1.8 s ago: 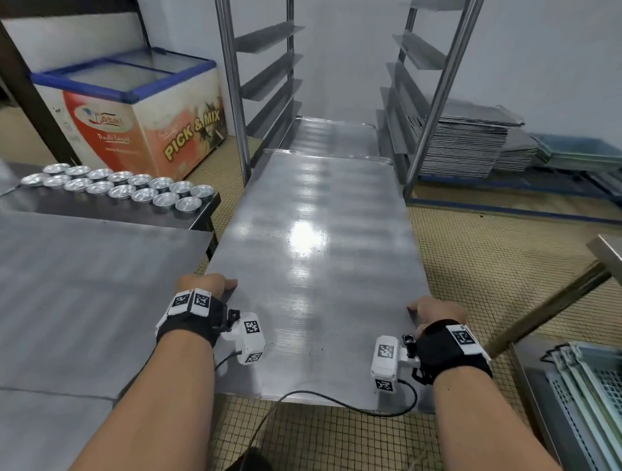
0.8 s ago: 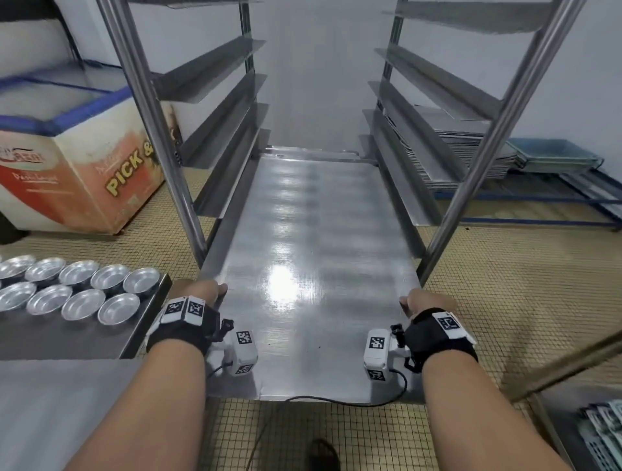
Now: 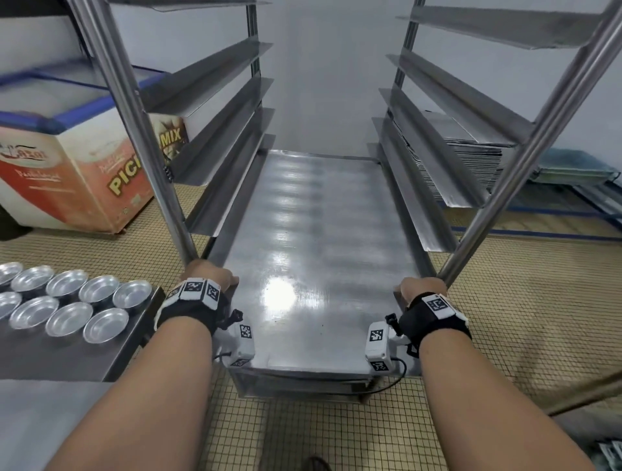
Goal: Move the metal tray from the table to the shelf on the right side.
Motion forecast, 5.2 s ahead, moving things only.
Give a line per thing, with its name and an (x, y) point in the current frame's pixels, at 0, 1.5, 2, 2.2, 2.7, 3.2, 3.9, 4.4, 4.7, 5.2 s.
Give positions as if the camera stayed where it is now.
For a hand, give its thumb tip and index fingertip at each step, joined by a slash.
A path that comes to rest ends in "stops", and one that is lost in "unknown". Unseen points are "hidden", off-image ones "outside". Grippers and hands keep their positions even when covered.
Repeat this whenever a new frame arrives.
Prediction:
flat metal baking tray: (319, 248) (327, 198) (329, 192) (322, 203) (301, 244) hidden hidden hidden hidden hidden
left hand: (236, 283)/(207, 281) (258, 284)/(266, 253) (264, 273)/(268, 239) (260, 304)/(261, 255) outside unknown
right hand: (406, 282)/(412, 285) (362, 287)/(354, 259) (360, 273)/(354, 247) (354, 288)/(354, 261) (167, 440)/(167, 419) outside unknown

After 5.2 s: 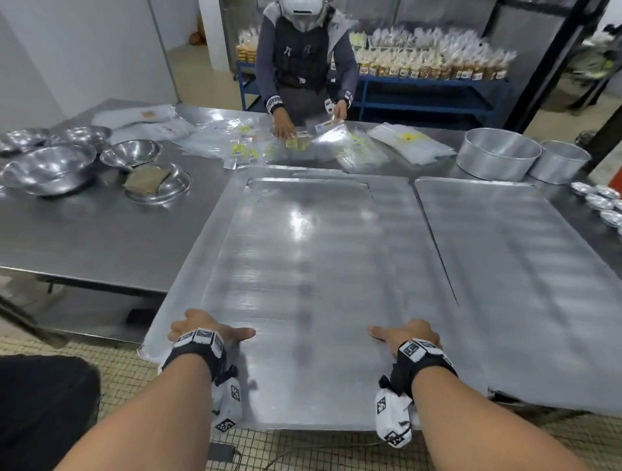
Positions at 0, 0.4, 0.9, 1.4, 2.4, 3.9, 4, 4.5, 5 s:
flat metal baking tray: (306, 291) (357, 284) (375, 273) (370, 274) (360, 274) (337, 278) (335, 279) (345, 271) (366, 245)
left hand: (258, 333)/(195, 325) (307, 322)/(251, 315) (326, 312)/(270, 304) (317, 314)/(261, 308) (304, 316)/(248, 308) (269, 301)/(243, 323) (268, 305)/(244, 320) (271, 300)/(248, 311) (294, 249)/(275, 256)
right hand: (361, 330)/(405, 336) (410, 328)/(451, 335) (428, 316)/(460, 324) (423, 314)/(462, 318) (409, 320)/(441, 331) (399, 310)/(420, 334) (408, 316)/(423, 336) (416, 315)/(436, 331) (443, 318)/(461, 342)

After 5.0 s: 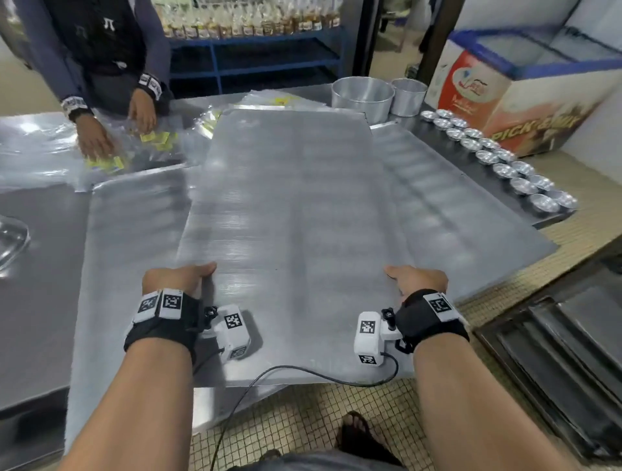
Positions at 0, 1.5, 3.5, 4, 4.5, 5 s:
flat metal baking tray: (296, 233) outside outside outside outside outside
left hand: (219, 265)/(199, 281) outside/(579, 289) outside outside outside outside
right hand: (382, 269)/(401, 281) outside outside outside outside outside

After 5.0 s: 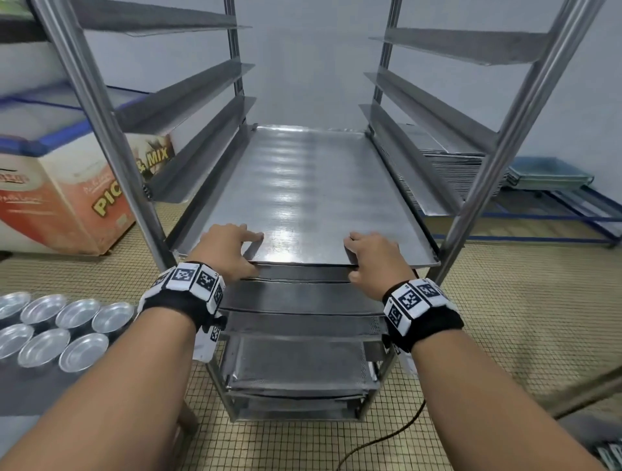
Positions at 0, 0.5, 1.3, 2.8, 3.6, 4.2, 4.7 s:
flat metal baking tray: (306, 189) (316, 177) (264, 213) hidden hidden hidden hidden
flat metal baking tray: (15, 432) (15, 432) (15, 432) outside outside hidden hidden
left hand: (255, 272)/(263, 242) (257, 252)/(265, 220) outside outside unknown
right hand: (352, 275)/(353, 262) (348, 255)/(347, 236) outside/(113, 456) outside/(94, 426) outside outside unknown

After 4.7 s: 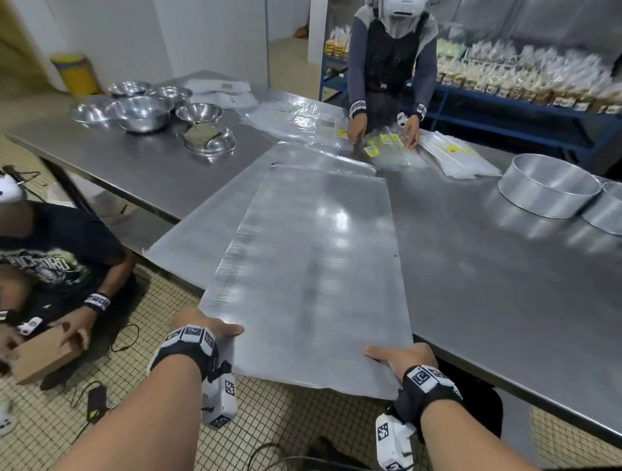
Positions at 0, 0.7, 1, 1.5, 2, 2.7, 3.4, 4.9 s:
flat metal baking tray: (316, 267) (278, 223) (252, 209) (244, 205) (248, 207) (244, 221) (242, 234) (385, 296)
left hand: (247, 329)/(211, 328) (208, 268)/(176, 264) (192, 245)/(164, 244) (189, 246)/(159, 234) (186, 251)/(166, 234) (185, 243)/(172, 248) (184, 244)/(175, 248) (346, 247)/(336, 247)
right hand: (362, 351)/(391, 354) (298, 297)/(346, 308) (266, 280)/(308, 293) (257, 274)/(297, 292) (275, 282)/(316, 291) (296, 294)/(308, 300) (292, 304)/(304, 309) outside

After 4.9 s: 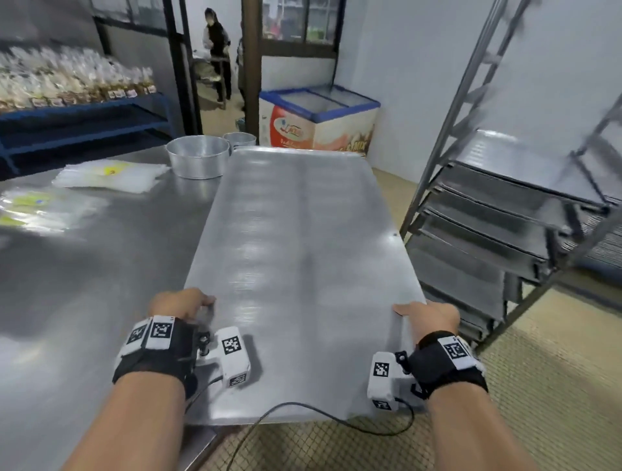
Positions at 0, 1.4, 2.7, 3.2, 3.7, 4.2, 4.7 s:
flat metal baking tray: (301, 272) (524, 248) (524, 163) (534, 144) (535, 143) (542, 130) (543, 130)
left hand: (213, 296)/(197, 310) (419, 231)/(402, 228) unknown
right hand: (393, 308)/(407, 307) outside (603, 205)/(616, 200) (588, 178)/(598, 180) (611, 166)/(618, 166) (565, 186)/(573, 178) (568, 184)/(574, 179)

